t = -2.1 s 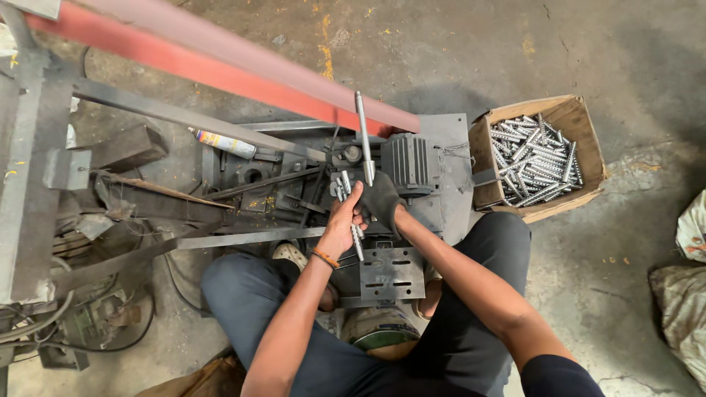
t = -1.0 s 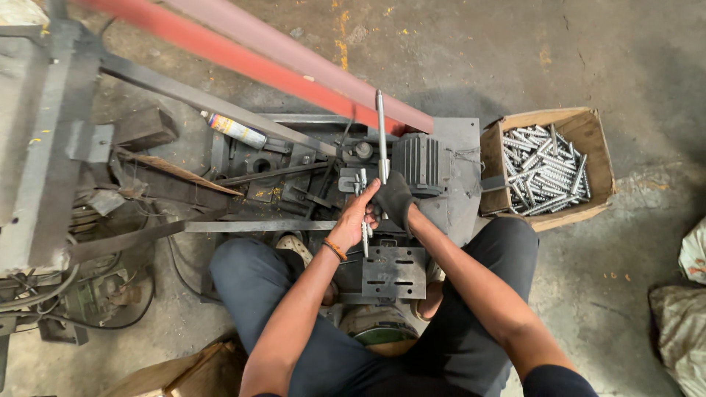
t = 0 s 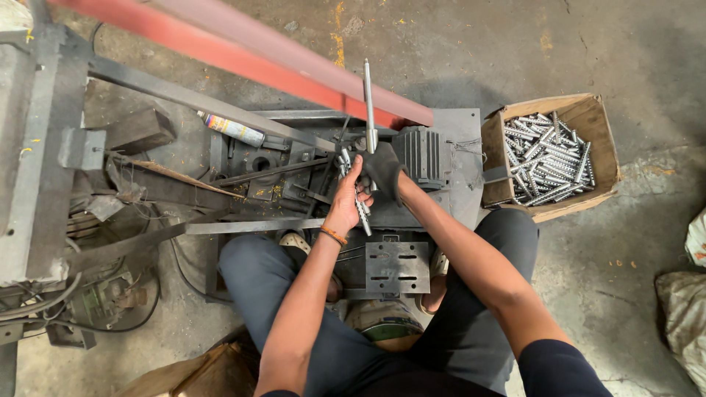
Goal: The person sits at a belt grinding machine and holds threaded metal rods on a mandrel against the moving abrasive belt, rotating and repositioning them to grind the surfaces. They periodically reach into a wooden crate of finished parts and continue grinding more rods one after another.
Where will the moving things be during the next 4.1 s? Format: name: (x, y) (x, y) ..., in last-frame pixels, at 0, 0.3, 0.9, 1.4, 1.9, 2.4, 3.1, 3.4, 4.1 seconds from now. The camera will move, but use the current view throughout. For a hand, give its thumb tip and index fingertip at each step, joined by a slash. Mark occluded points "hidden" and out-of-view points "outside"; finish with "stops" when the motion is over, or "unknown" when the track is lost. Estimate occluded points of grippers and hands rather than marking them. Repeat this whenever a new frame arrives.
steel mandrel with handle: (372, 139) (388, 122) (395, 100) (394, 85) (401, 81) (402, 82) (403, 144) (410, 147) (433, 260)
bunch of perforated metal rods: (355, 193) (373, 174) (376, 162) (377, 154) (379, 150) (383, 152) (393, 212) (395, 211) (336, 205)
perforated metal rod: (368, 97) (386, 80) (395, 58) (395, 43) (409, 40) (409, 39) (396, 99) (402, 102) hidden
left hand: (358, 157)/(358, 177) (375, 140)/(376, 159) (381, 127)/(380, 142) (385, 122)/(384, 126) (389, 120)/(386, 115) (395, 124)/(385, 115) (402, 179)/(397, 190) (411, 182)/(405, 189) (339, 197)/(342, 175)
right hand: (356, 152)/(359, 164) (375, 134)/(376, 146) (378, 110)/(382, 122) (379, 91)/(386, 110) (381, 92)/(396, 103) (383, 91)/(393, 103) (389, 176)/(387, 164) (398, 175)/(394, 170) (418, 278)/(426, 278)

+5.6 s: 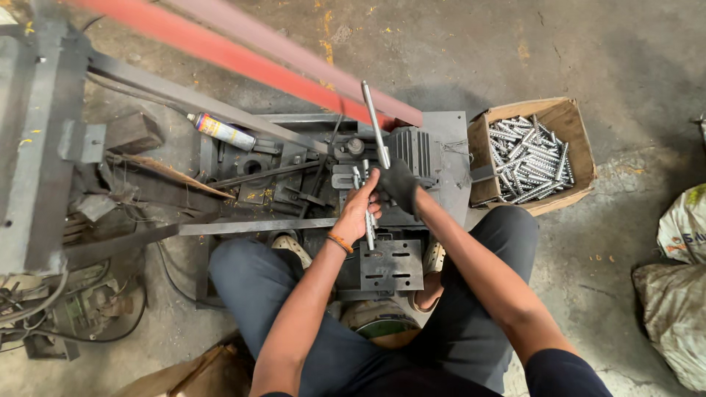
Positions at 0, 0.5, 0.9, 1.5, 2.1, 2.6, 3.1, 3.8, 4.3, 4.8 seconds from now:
steel mandrel with handle: (384, 157) (391, 140) (385, 127) (396, 95) (388, 81) (389, 79) (392, 79) (393, 76) (425, 91) (521, 184)
bunch of perforated metal rods: (366, 206) (376, 190) (372, 180) (381, 150) (374, 140) (370, 139) (373, 138) (374, 138) (376, 152) (368, 153)
perforated metal rod: (373, 115) (385, 98) (380, 86) (394, 56) (388, 40) (394, 40) (399, 40) (398, 35) (443, 45) hidden
left hand: (375, 172)/(371, 190) (381, 156)/(381, 174) (374, 145)/(374, 163) (384, 115)/(382, 134) (380, 106)/(377, 123) (379, 108)/(376, 118) (384, 109)/(380, 113) (383, 108)/(380, 114) (379, 122)/(377, 131) (349, 122)/(360, 122)
right hand: (371, 173)/(376, 185) (380, 153)/(384, 163) (373, 140)/(376, 152) (383, 110)/(387, 119) (375, 85)/(377, 108) (371, 111)/(369, 101) (375, 89)/(380, 97) (376, 95)/(375, 99) (406, 94)/(411, 110) (510, 174)/(516, 162)

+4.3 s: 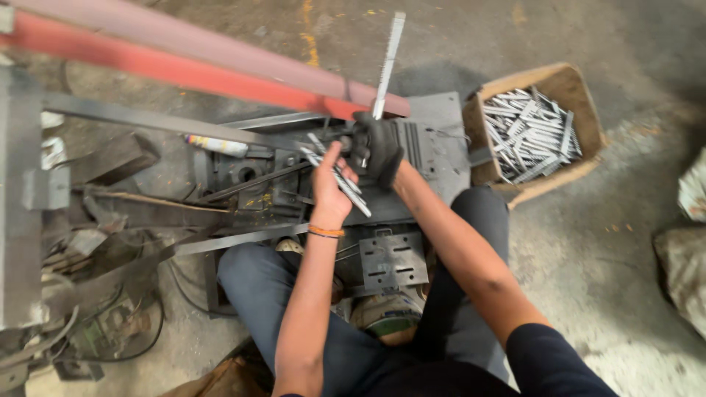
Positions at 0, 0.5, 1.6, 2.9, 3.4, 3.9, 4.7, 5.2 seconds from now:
steel mandrel with handle: (378, 107) (482, 206) (403, 265) (361, 155) (362, 161) (356, 155) (356, 120) (358, 105)
bunch of perforated metal rods: (336, 176) (318, 186) (294, 209) (357, 201) (359, 207) (352, 204) (347, 167) (342, 153)
perforated metal rod: hidden hidden hidden (348, 113) (352, 120) (346, 116) (350, 79) (353, 63)
left hand: (335, 145)/(335, 154) (292, 158)/(306, 155) (282, 186)/(299, 178) (357, 167)/(365, 180) (358, 173)/(366, 183) (350, 169)/(358, 182) (350, 130)/(352, 151) (352, 113)/(348, 142)
right hand: (359, 113)/(366, 129) (468, 196)/(475, 182) (392, 283)/(406, 276) (352, 178)/(359, 187) (352, 180)/(358, 192) (345, 177)/(352, 189) (342, 136)/(348, 148) (343, 125)/(349, 135)

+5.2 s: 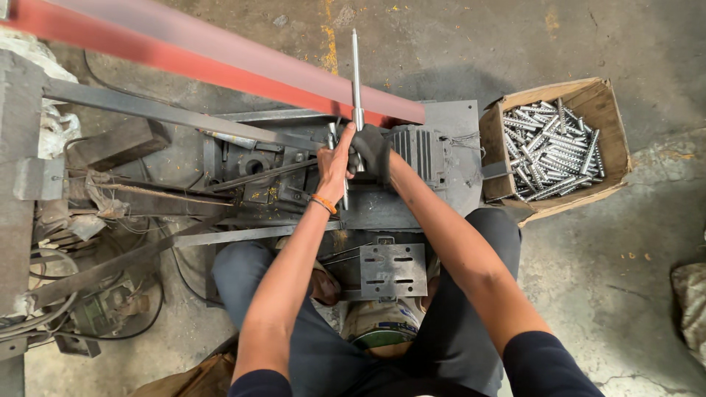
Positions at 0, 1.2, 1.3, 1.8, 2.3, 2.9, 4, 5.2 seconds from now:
steel mandrel with handle: (359, 117) (356, 109) (356, 108) (346, 130) (365, 192) (365, 190) (417, 308) (369, 186)
bunch of perforated metal rods: (339, 167) (327, 163) (326, 162) (326, 191) (346, 252) (344, 252) (285, 270) (351, 230)
perforated metal rod: (356, 72) (361, 63) (361, 62) (342, 81) (360, 147) (344, 140) hidden hidden
perforated metal rod: hidden hidden hidden hidden hidden hidden (277, 225) (357, 142)
left hand: (352, 125)/(346, 154) (351, 129)/(338, 156) (351, 129)/(340, 153) (340, 155)/(339, 170) (356, 215)/(356, 231) (360, 219)/(355, 227) (270, 229)/(289, 224) (359, 190)/(360, 211)
right hand: (341, 137)/(347, 148) (336, 120)/(358, 135) (336, 119)/(356, 134) (330, 148)/(338, 160) (348, 205)/(354, 222) (354, 211)/(362, 224) (405, 328)/(417, 332) (353, 200)/(358, 214)

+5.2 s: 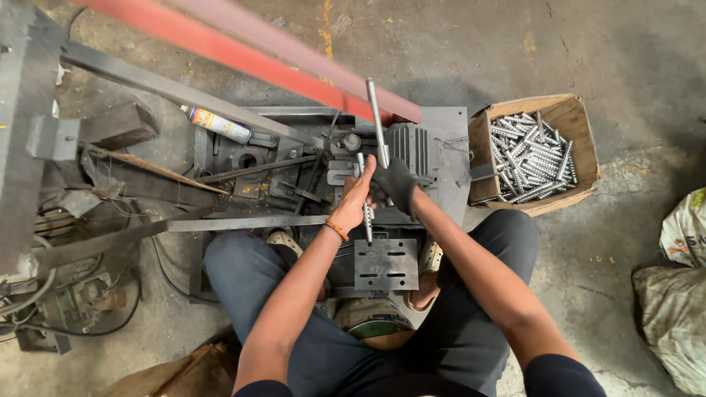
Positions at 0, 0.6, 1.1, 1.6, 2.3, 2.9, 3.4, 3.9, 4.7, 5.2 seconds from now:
steel mandrel with handle: (384, 156) (369, 125) (381, 95) (381, 90) (380, 89) (375, 86) (381, 105) (516, 184) (427, 293) (376, 180)
bunch of perforated metal rods: (364, 198) (356, 173) (367, 144) (362, 136) (355, 135) (350, 136) (351, 158) (344, 172) (291, 188) (330, 185)
perforated metal rod: (375, 112) (366, 84) (380, 54) (385, 48) (385, 45) (380, 42) (377, 50) hidden hidden hidden
left hand: (375, 159)/(373, 182) (364, 133)/(364, 156) (376, 101)/(372, 128) (373, 94)/(365, 122) (371, 95)/(359, 127) (367, 98)/(355, 128) (353, 113)/(360, 139) (329, 152)/(336, 154) (299, 170)/(307, 163) (339, 164)/(343, 161)
right hand: (369, 168)/(372, 182) (355, 146)/(358, 156) (364, 111)/(368, 125) (364, 101)/(366, 117) (362, 101)/(366, 115) (359, 100)/(365, 113) (371, 114)/(374, 131) (509, 167)/(520, 163) (412, 308)/(424, 299) (360, 190)/(371, 204)

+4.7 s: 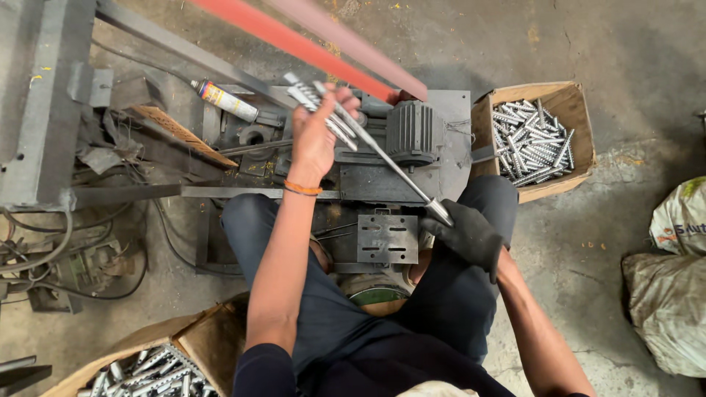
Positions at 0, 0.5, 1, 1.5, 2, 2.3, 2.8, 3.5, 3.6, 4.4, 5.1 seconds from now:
steel mandrel with handle: (437, 210) (394, 118) (388, 104) (397, 103) (398, 106) (395, 104) (382, 80) (392, 47) (393, 42) (390, 34) (388, 35)
bunch of perforated metal rods: (322, 112) (352, 122) (376, 140) (388, 136) (385, 138) (381, 138) (366, 112) (369, 83) (371, 78) (362, 68) (362, 65)
perforated metal rod: hidden (382, 75) (387, 62) (396, 60) (396, 63) (396, 62) (383, 37) (395, 6) (396, 1) outside outside
left hand: (330, 95)/(337, 91) (362, 101)/(364, 102) (376, 109)/(384, 125) (394, 113)/(395, 128) (393, 115)/(392, 135) (390, 115)/(389, 134) (379, 88)/(374, 110) (386, 57)/(383, 77) (386, 51)/(383, 74) (384, 46)/(375, 69) (382, 50)/(374, 67)
right hand: (424, 221)/(433, 218) (380, 126)/(388, 140) (375, 111)/(378, 127) (384, 122)/(386, 130) (384, 124)/(386, 132) (380, 123)/(383, 133) (367, 97)/(370, 108) (375, 66)/(381, 74) (375, 62)/(382, 68) (374, 45)/(382, 54) (369, 45)/(385, 56)

